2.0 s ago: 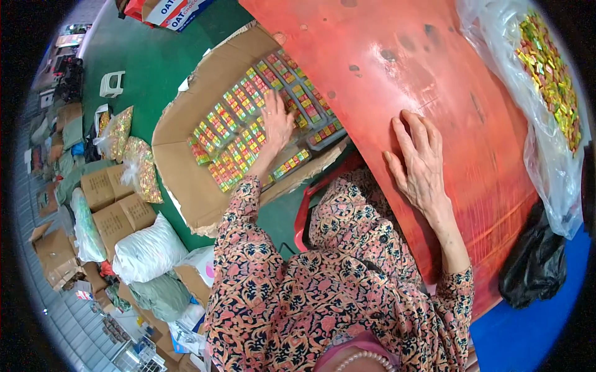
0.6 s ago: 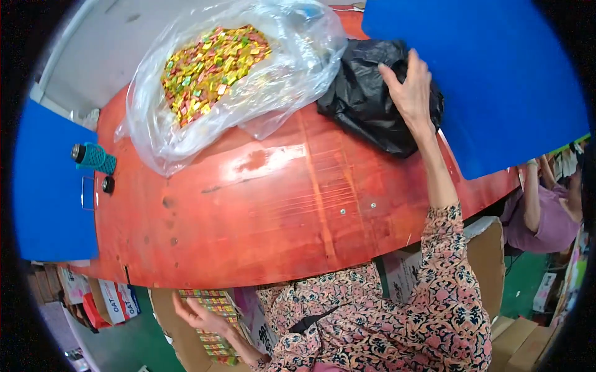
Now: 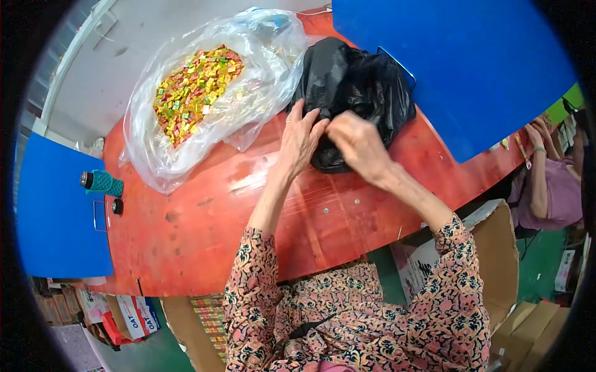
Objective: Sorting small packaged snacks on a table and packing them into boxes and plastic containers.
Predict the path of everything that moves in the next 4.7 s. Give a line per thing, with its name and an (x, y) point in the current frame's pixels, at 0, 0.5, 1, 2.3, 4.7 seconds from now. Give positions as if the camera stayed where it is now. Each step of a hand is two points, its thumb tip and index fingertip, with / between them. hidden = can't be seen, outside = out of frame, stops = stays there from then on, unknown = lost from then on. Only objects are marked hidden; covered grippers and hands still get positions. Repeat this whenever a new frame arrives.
black plastic bag: (354, 98) (329, 108) (345, 127) (347, 121) (393, 109)
stack of clear plastic trays: hidden hidden hidden (351, 75) (231, 218)
left hand: (323, 126)/(317, 108) (257, 130)/(257, 121) (297, 145)/(302, 120) (333, 68)/(337, 70) (227, 199)/(222, 189)
right hand: (334, 137)/(332, 135) (405, 125)/(404, 121) (337, 127)/(329, 116) (366, 106)/(366, 89) (468, 62)/(468, 35)

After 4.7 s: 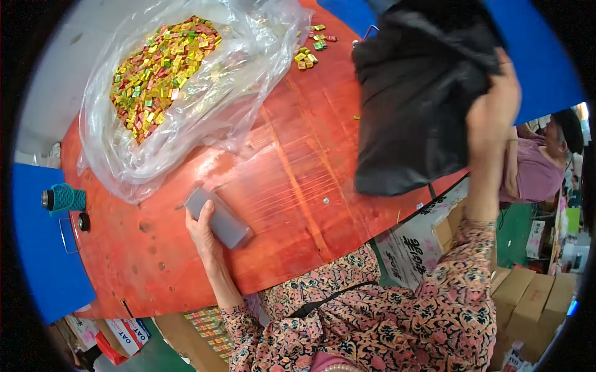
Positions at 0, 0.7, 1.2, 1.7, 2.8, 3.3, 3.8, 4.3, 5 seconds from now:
black plastic bag: (421, 102) (364, 57) (362, 91) stops
stack of clear plastic trays: (219, 219) (221, 218) (229, 212) (221, 231) (190, 269) (190, 269) (188, 269) (194, 284) (190, 274)
clear plastic tray: hidden hidden hidden hidden hidden hidden hidden (161, 237) (159, 224)
left hand: (212, 199)/(203, 185) (211, 202)/(202, 187) (215, 198)/(206, 182) (209, 226)/(203, 207) (177, 263)/(175, 254) (171, 270)/(173, 259) (171, 268)/(178, 254) (173, 286)/(174, 277) (174, 275)/(173, 265)
right hand: (491, 67)/(493, 41) outside (437, 55)/(446, 37) (236, 246)/(230, 218) (192, 261)/(195, 257) (160, 230)/(163, 224) (182, 266)/(194, 267) (171, 241)/(168, 240) (184, 271)/(189, 269)

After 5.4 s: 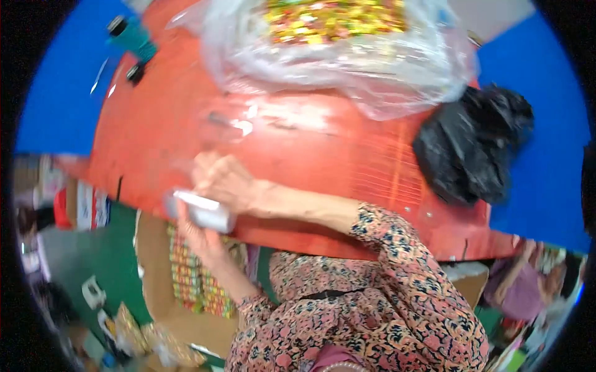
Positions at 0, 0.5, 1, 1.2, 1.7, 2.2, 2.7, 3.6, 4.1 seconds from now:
stack of clear plastic trays: (201, 211) (213, 210) (198, 214) (199, 221) (208, 218) (205, 229) (201, 236) (208, 223) (209, 229)
clear plastic tray: (196, 167) (211, 150) stops
clear plastic tray: hidden hidden hidden (188, 200) (195, 173) (195, 173) (198, 168) hidden hidden
left hand: (177, 206)/(183, 195) (195, 197)/(194, 191) (186, 202)/(181, 197) (177, 209)/(176, 205) (189, 207)/(188, 202) (183, 221)/(185, 213) (181, 225)/(179, 221) (199, 208)/(189, 194) (200, 220)/(193, 205)
right hand: (202, 192)/(206, 181) (218, 205)/(220, 198) (208, 205)/(214, 206) (199, 198)/(203, 198) (207, 197)/(212, 190) (204, 211)/(208, 212) (214, 183)/(220, 180) (219, 212)/(219, 212) (220, 223)/(222, 225)

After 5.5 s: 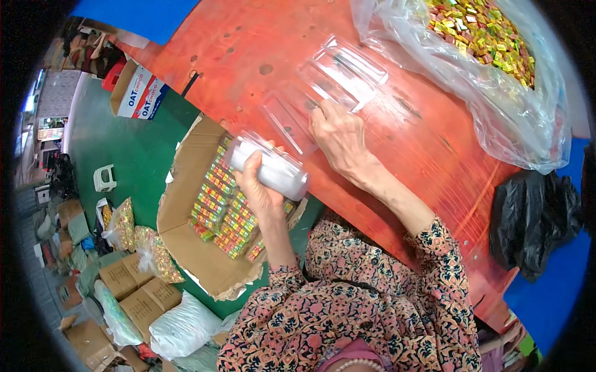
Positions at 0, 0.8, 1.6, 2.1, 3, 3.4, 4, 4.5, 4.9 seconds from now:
stack of clear plastic trays: (268, 168) (290, 165) (378, 177) (379, 181) (375, 183) (351, 185) (369, 194) (348, 193) (348, 195)
left hand: (255, 154)/(250, 143) (290, 145)/(276, 132) (383, 156)/(371, 138) (379, 158)/(370, 141) (376, 164)/(366, 148) (353, 166)/(343, 150) (370, 174)/(365, 159) (347, 172)/(343, 160) (352, 177)/(340, 160)
right hand: (315, 117)/(322, 124) (315, 167)/(316, 160) (386, 178)/(386, 164) (395, 175)/(387, 171) (388, 183)/(389, 179) (400, 157)/(406, 159) (382, 191)/(378, 198) (379, 178)/(383, 181) (402, 162)/(410, 150)

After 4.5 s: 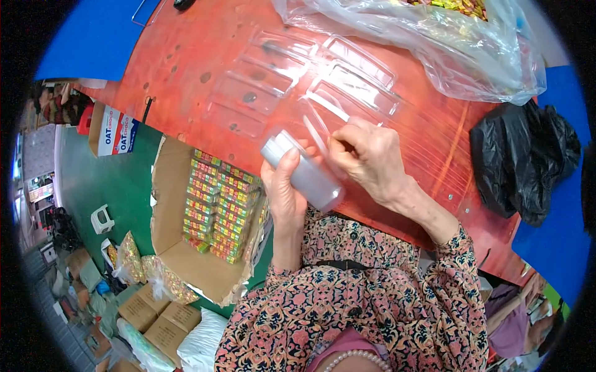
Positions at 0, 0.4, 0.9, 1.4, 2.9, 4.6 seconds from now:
stack of clear plastic trays: (303, 171) (303, 173) (311, 166) (305, 178) (285, 188) (301, 184)
clear plastic tray: (363, 89) (363, 89) (353, 79) (351, 82) (355, 77) (352, 74)
clear plastic tray: (319, 130) (327, 124) (327, 124) (327, 124) (327, 124) (316, 118)
left hand: (294, 151)/(292, 140) (300, 154)/(289, 142) (314, 147)/(297, 136) (299, 159)/(291, 146) (281, 171)/(268, 157) (311, 174)/(289, 145)
right hand: (326, 148)/(333, 151) (355, 128)/(359, 113) (358, 113)/(359, 99) (320, 171)/(321, 174) (392, 104)/(392, 99) (343, 140)/(340, 128)

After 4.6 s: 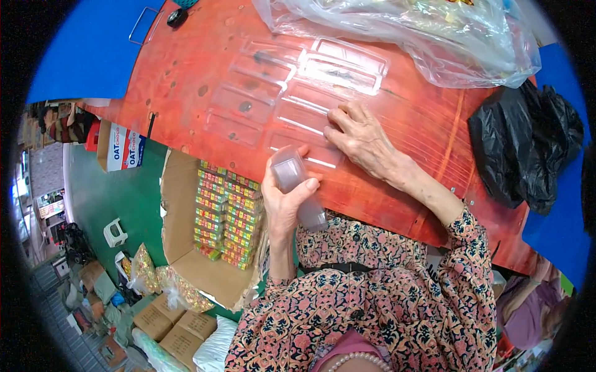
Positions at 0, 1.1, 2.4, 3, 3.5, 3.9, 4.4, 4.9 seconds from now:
stack of clear plastic trays: (298, 188) (292, 183) (294, 169) (343, 163) (370, 175) (372, 174) (362, 171) (376, 174)
clear plastic tray: (319, 100) (319, 100) (325, 97) (331, 96) stops
clear plastic tray: (308, 123) (306, 128) (328, 119) stops
left hand: (306, 177)/(284, 151) (314, 180)/(293, 146) (316, 162)/(295, 130) (347, 141)/(342, 128) (371, 150)/(369, 140) (374, 148)/(371, 139) (347, 138)/(361, 130) (379, 149)/(375, 136)
right hand: (338, 142)/(334, 130) (340, 153)/(338, 137) (360, 120)/(358, 115) (358, 177)/(356, 173) (387, 177)/(378, 188) (392, 173)/(384, 183) (429, 115)/(430, 114) (386, 181)/(387, 178)

